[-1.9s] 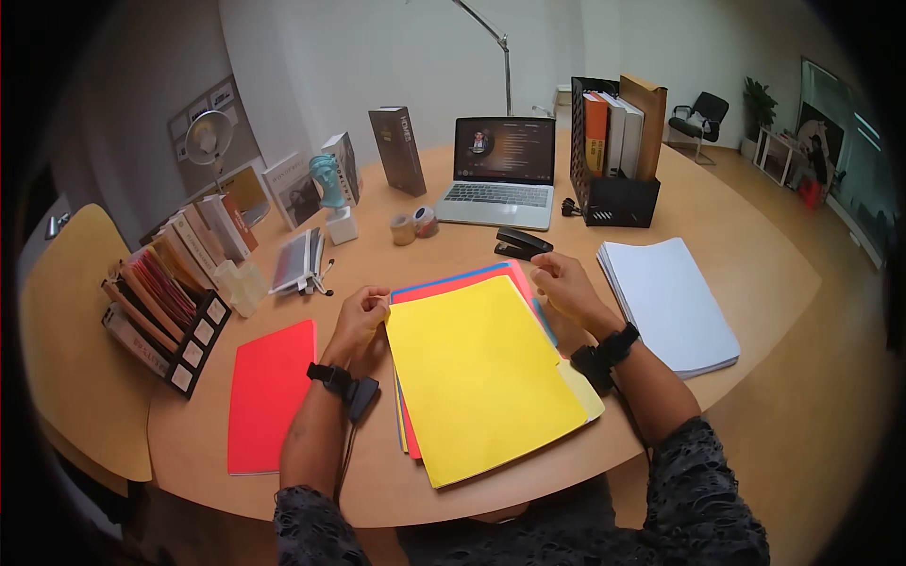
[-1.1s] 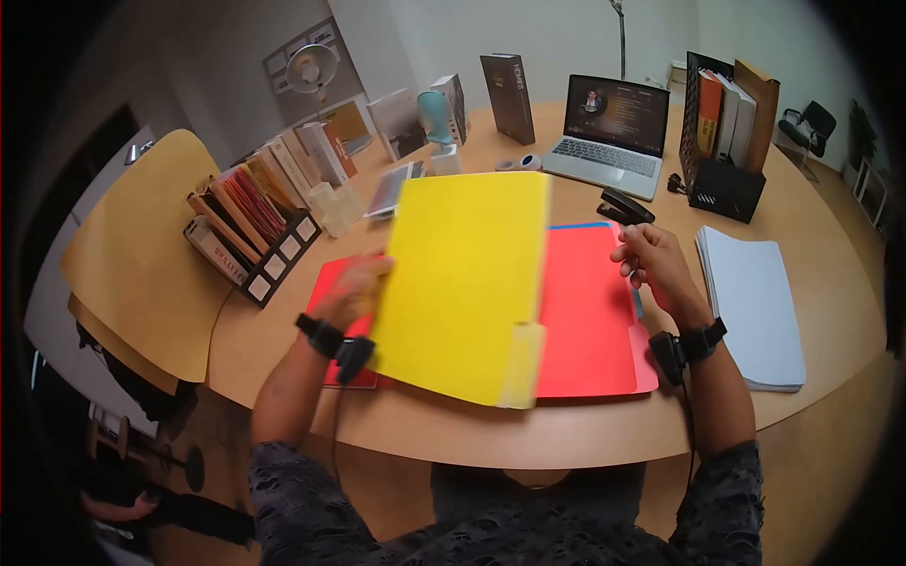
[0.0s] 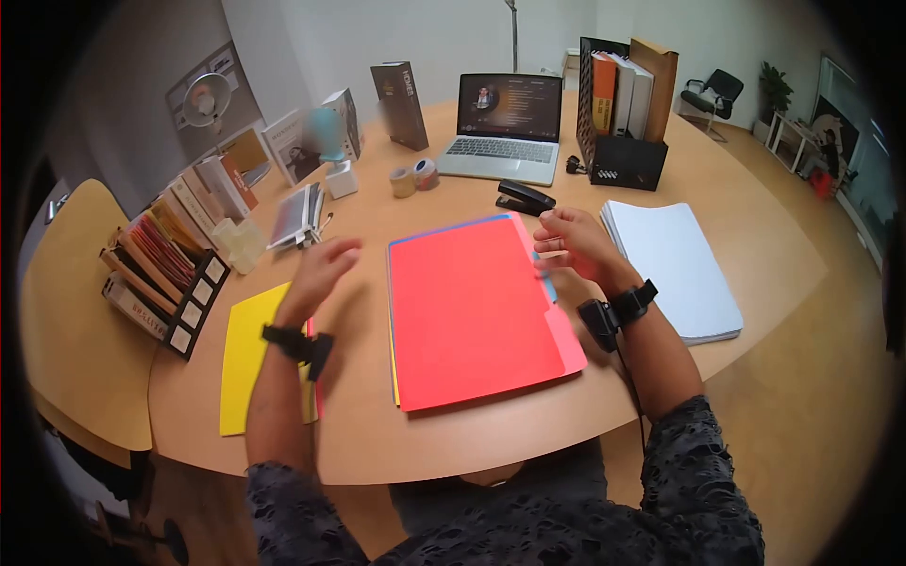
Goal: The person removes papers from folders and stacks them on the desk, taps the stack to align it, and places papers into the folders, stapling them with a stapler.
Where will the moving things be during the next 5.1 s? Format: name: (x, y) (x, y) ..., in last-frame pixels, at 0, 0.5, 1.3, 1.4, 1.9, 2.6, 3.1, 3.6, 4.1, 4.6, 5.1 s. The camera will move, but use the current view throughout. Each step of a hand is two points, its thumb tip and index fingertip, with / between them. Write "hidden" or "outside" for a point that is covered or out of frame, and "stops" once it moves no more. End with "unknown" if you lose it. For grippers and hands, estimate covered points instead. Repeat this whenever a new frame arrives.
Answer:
red folder: (474, 314) (468, 310) (429, 306) (433, 306) (419, 312) (368, 324) (335, 317) (325, 319) stops
white paper sheet: (675, 269) (675, 269) (675, 269) (675, 269) (670, 263) (496, 246) (448, 313) (456, 316) (457, 316) (451, 319) (449, 321)
left hand: (356, 256)/(359, 245) (419, 257)/(425, 244) (354, 230)/(381, 225) (358, 232)/(374, 235) (350, 236)/(363, 239) (375, 222)/(385, 231) (375, 236)/(380, 247) (361, 232)/(377, 236) (353, 238)/(362, 236) (351, 238)/(367, 233) (343, 240)/(365, 230)
right hand: (544, 214)/(542, 227) (533, 221)/(533, 231) (544, 216)/(545, 213) (655, 216)/(668, 215) (708, 248)/(716, 245) (551, 209)/(549, 210) (512, 261)/(514, 268) (510, 272)/(513, 269) (509, 272)/(512, 267) stops

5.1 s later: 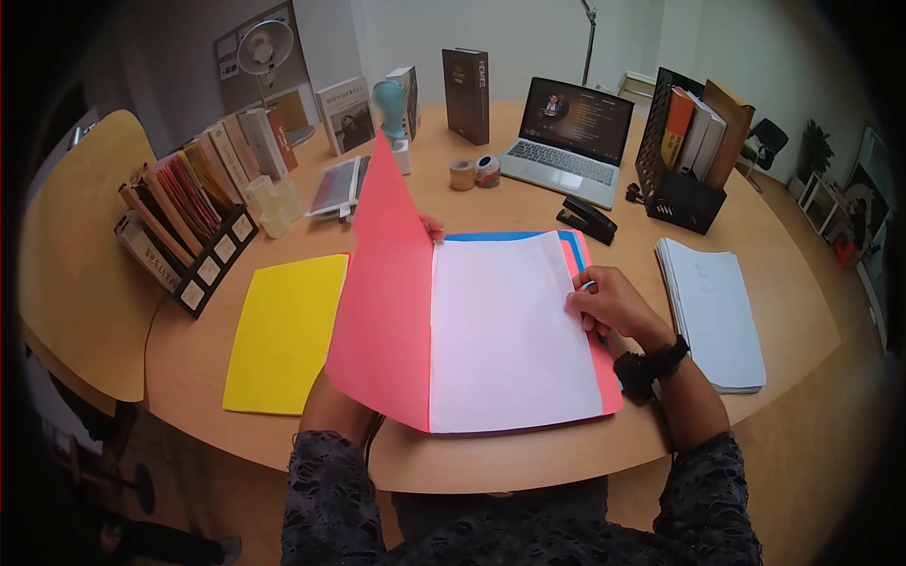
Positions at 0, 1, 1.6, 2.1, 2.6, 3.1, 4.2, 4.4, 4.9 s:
red folder: (394, 314) hidden (399, 307) (397, 307) (395, 305) (400, 307) (430, 304) (493, 298) (526, 338)
black stapler: (586, 219) (586, 219) (587, 218) (530, 210) (516, 224) (505, 242) (590, 217) (597, 221) (608, 226)
right hand: (572, 300)/(576, 295) (582, 287)/(583, 286) (589, 212)/(590, 197) (550, 212)/(534, 199) (533, 229)/(513, 222) (519, 241)/(507, 241) (597, 221)/(598, 209) (607, 221)/(611, 211) (597, 227)/(597, 219)

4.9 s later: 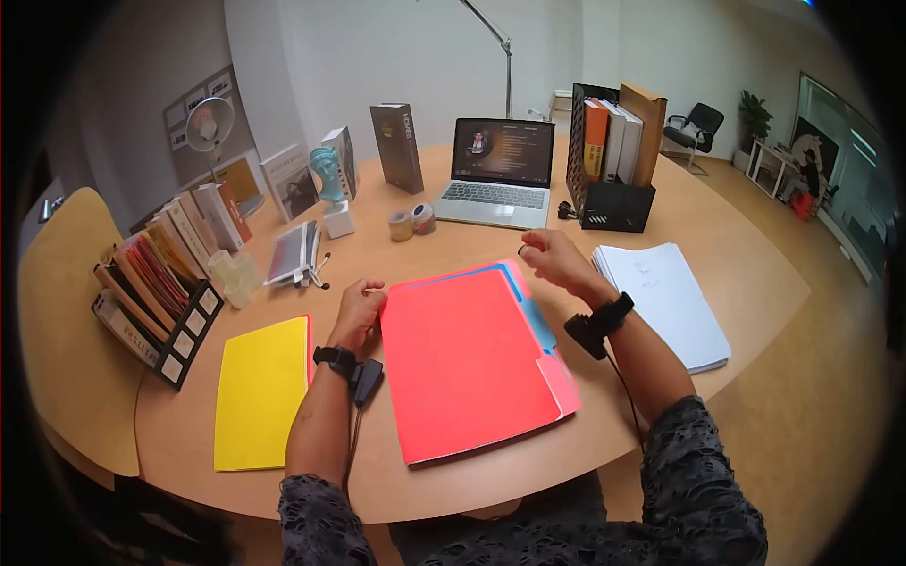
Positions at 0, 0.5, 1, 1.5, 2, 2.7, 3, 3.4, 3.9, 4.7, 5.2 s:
red folder: (470, 365) (488, 349) (295, 361) (262, 391) (252, 439) stops
blue folder: hidden hidden (479, 355) (479, 355) (479, 355) (455, 359) (417, 354) (409, 358) stops
left hand: (383, 290)/(384, 285) (380, 262)/(387, 258) (239, 333)/(250, 320) (212, 374)/(211, 367) (395, 292)/(394, 276) (406, 282)/(415, 264) (398, 298)/(409, 282) (371, 341)/(382, 325) (377, 337)/(387, 322) (358, 406)/(369, 393) (359, 409)/(370, 398)
right hand: (523, 252)/(524, 244) (521, 282)/(515, 282) (529, 275)/(528, 288) (522, 290)/(520, 298) (548, 262)/(540, 269) (468, 241)/(448, 240) (509, 291)/(509, 273) (611, 300)/(632, 288) (612, 304)/(634, 291) (625, 295)/(636, 279) (637, 339)/(651, 314)

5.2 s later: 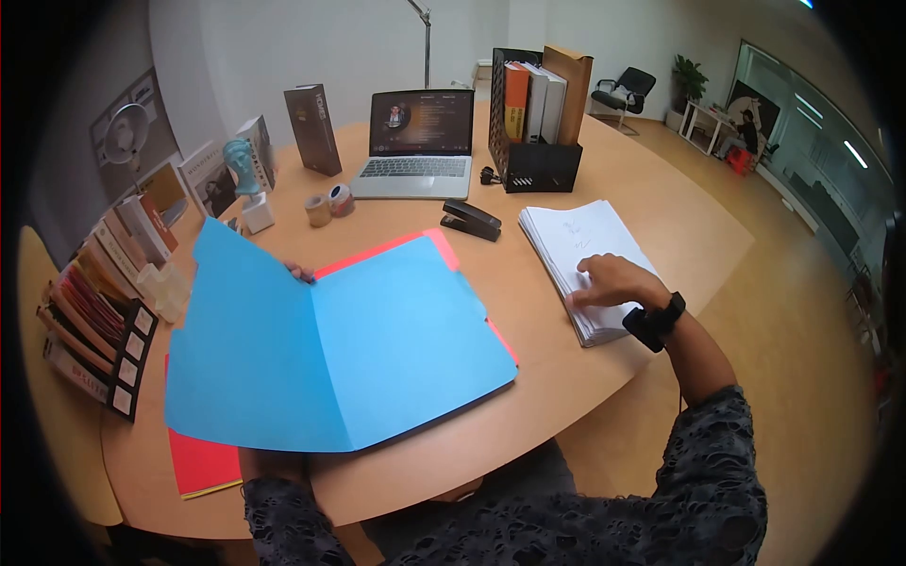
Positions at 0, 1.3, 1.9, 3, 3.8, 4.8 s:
blue folder: (340, 347) (338, 348) (337, 347) (329, 350) (291, 355) (292, 355)
white papers with handwriting: (592, 255) (591, 255) (593, 253) (455, 175) (360, 339) (357, 338)
left hand: (301, 408)/(310, 395) (302, 400)/(311, 390) (300, 397)/(309, 389) (279, 324)/(288, 315) (282, 275)/(291, 267) (294, 251)/(307, 252)
right hand: (574, 300)/(587, 272) (586, 295)/(578, 268) (593, 288)/(575, 262) (532, 190)/(515, 158) (450, 298)/(459, 307) (439, 305)/(458, 312)

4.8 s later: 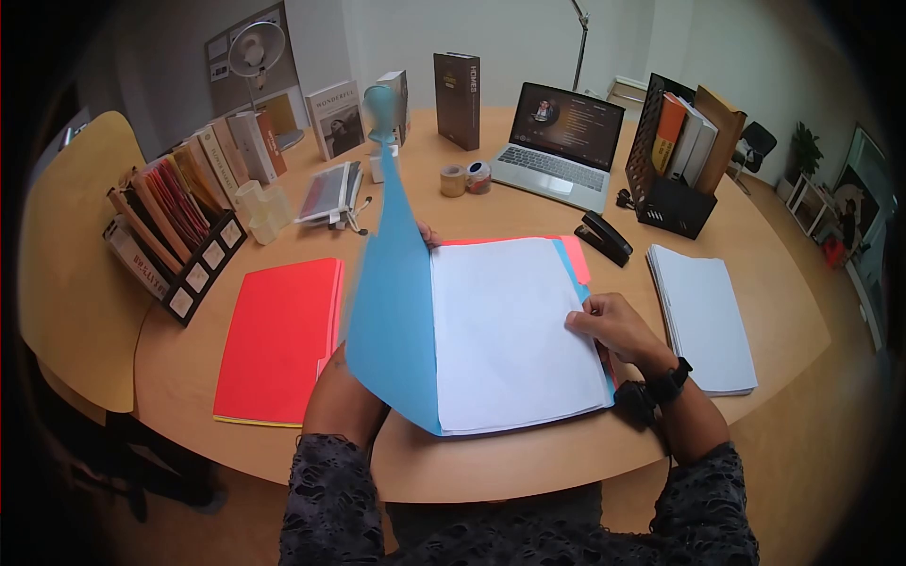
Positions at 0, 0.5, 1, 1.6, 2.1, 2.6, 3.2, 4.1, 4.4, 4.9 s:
black stapler: (603, 238) (603, 238) (603, 238) (603, 238) (603, 238) (603, 238) (603, 238) (603, 238) (603, 238) (530, 212)
left hand: (431, 215)/(444, 220) (408, 226)/(425, 229) (410, 220)/(422, 222) (415, 220)/(430, 224) (412, 224)/(426, 225) (414, 222)/(423, 225) (415, 228)/(426, 231) (425, 242)/(434, 247) (430, 233)/(439, 239) (431, 245)/(439, 251)
right hand: (570, 316)/(583, 329) (573, 311)/(579, 326) (571, 321)/(575, 320) (575, 312)/(579, 312) (577, 317)/(578, 307) (573, 319)/(578, 304) (576, 317)/(578, 305) (597, 275)/(601, 281) (607, 228)/(614, 226) (551, 215)/(532, 198)

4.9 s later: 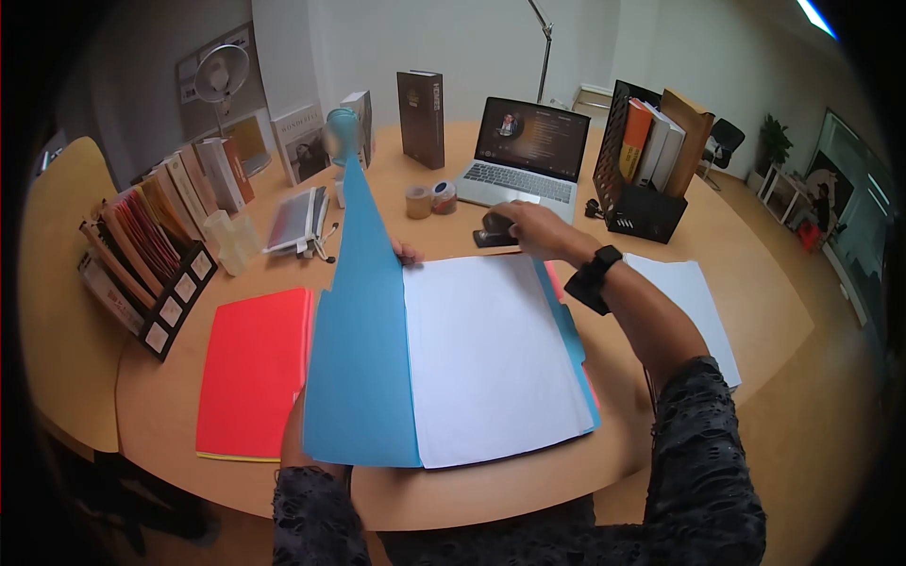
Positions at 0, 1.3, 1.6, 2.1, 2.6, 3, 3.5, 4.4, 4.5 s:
blue folder: (365, 347) (375, 349) (383, 345) (446, 323) (486, 351) (507, 347) (407, 325) (276, 396) (276, 396)
black stapler: (497, 231) (460, 266) (460, 263) (544, 237) (564, 254) (576, 246) stops
left hand: (398, 271)/(406, 277) (398, 257)/(411, 263) (390, 249)/(402, 254) (389, 247)/(395, 247) (397, 260)/(402, 246) (397, 239)/(403, 229) (303, 266)/(314, 250) (218, 304)/(222, 296) (299, 262)/(308, 255)
right hand: (518, 232)/(498, 216) (480, 265)/(461, 262) (483, 262)/(458, 257) (556, 236)/(552, 230) (548, 228)/(553, 227) (532, 261)/(528, 263) (540, 234)/(531, 244) (579, 284)/(567, 281) (584, 279)/(573, 275)

